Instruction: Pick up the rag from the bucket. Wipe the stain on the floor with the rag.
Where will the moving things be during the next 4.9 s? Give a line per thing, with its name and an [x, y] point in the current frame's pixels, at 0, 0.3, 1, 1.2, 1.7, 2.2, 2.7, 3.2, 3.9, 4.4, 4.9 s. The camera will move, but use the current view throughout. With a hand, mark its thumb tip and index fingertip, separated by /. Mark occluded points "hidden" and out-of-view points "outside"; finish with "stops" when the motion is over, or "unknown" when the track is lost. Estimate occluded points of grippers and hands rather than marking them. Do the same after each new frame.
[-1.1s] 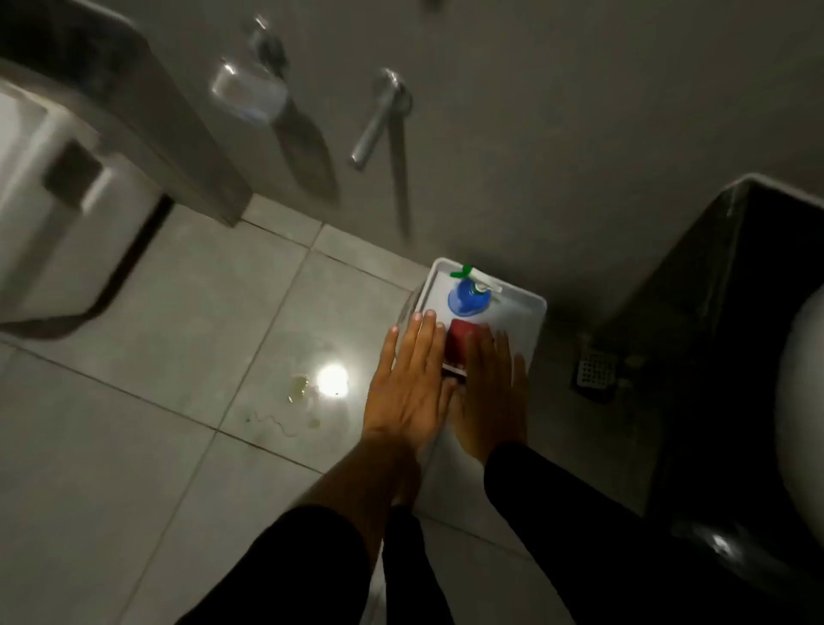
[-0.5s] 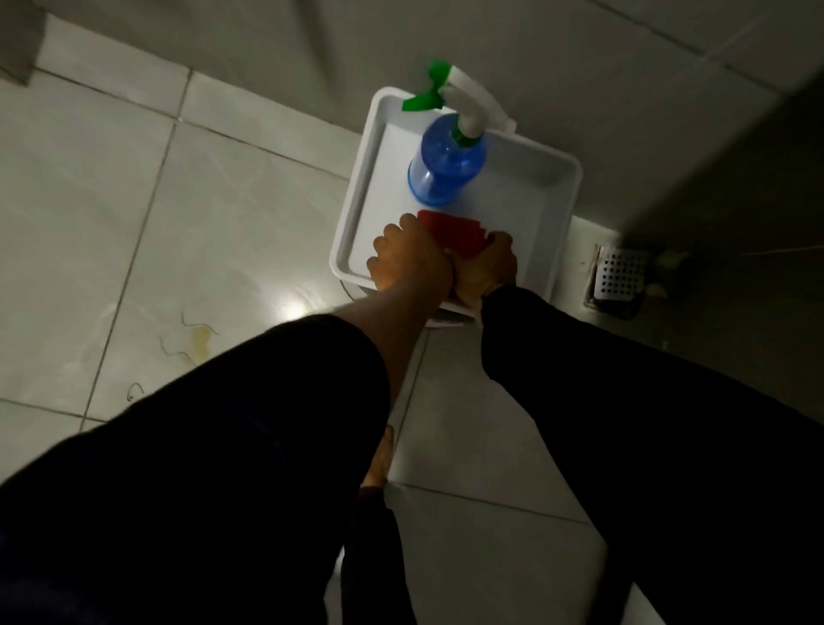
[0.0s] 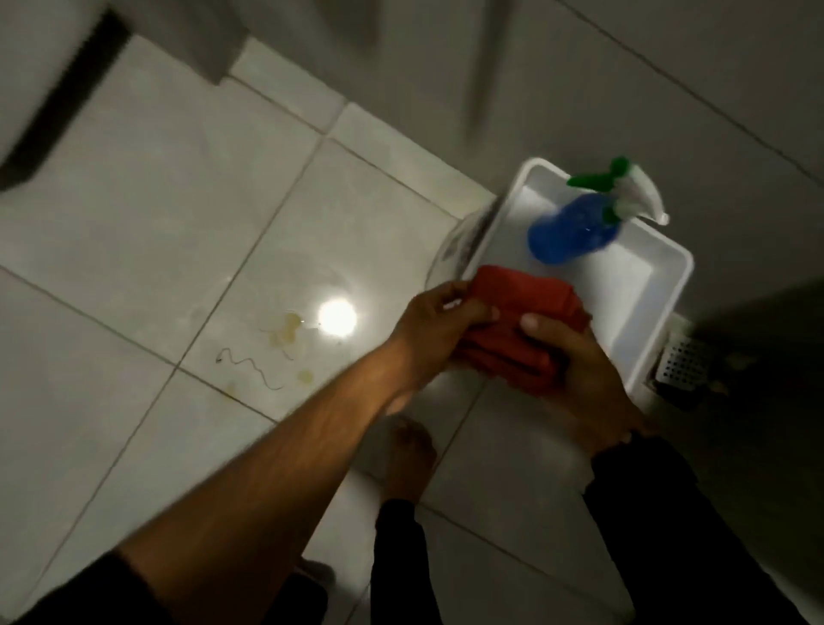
red rag: [518, 325] [332, 371] [215, 330] [246, 400] [286, 418] [322, 323] [266, 283] [241, 305] [252, 415] [238, 287] [335, 368]
left hand: [481, 319]/[479, 301] [294, 365]/[285, 353] [206, 416]/[174, 406] stops
right hand: [501, 326]/[504, 289] [312, 359]/[308, 356] [210, 354]/[194, 319] [249, 415]/[227, 391] [287, 434]/[255, 404] [300, 333]/[309, 296] [255, 303]/[261, 265] [244, 336]/[235, 299] [250, 427]/[221, 405] [226, 316]/[229, 280] [321, 385]/[325, 348]

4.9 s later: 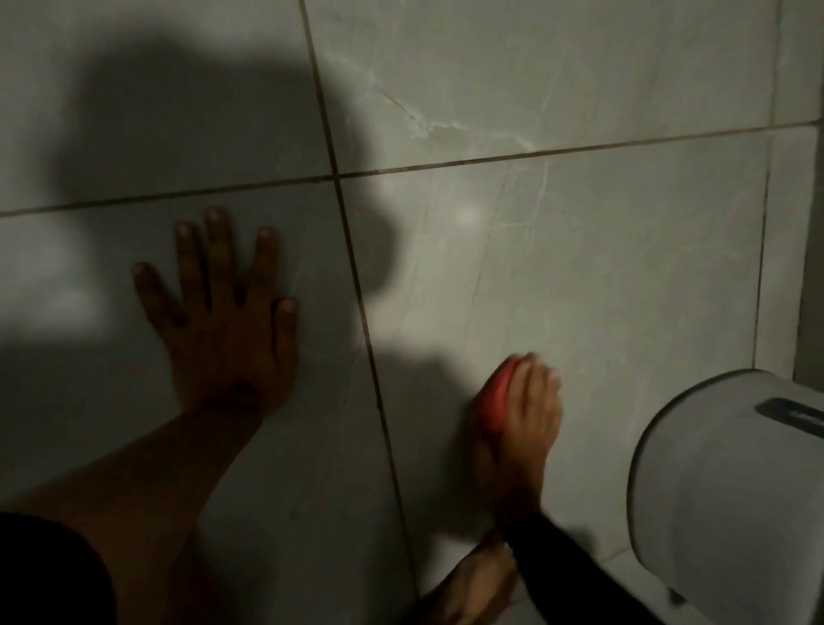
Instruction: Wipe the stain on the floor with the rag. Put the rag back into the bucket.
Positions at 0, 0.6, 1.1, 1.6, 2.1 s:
red rag: [503, 396] [435, 470] outside outside outside
left hand: [281, 301]/[253, 231] [274, 316]/[255, 247] outside outside outside
right hand: [481, 407]/[520, 361] [431, 473]/[434, 421] outside outside outside

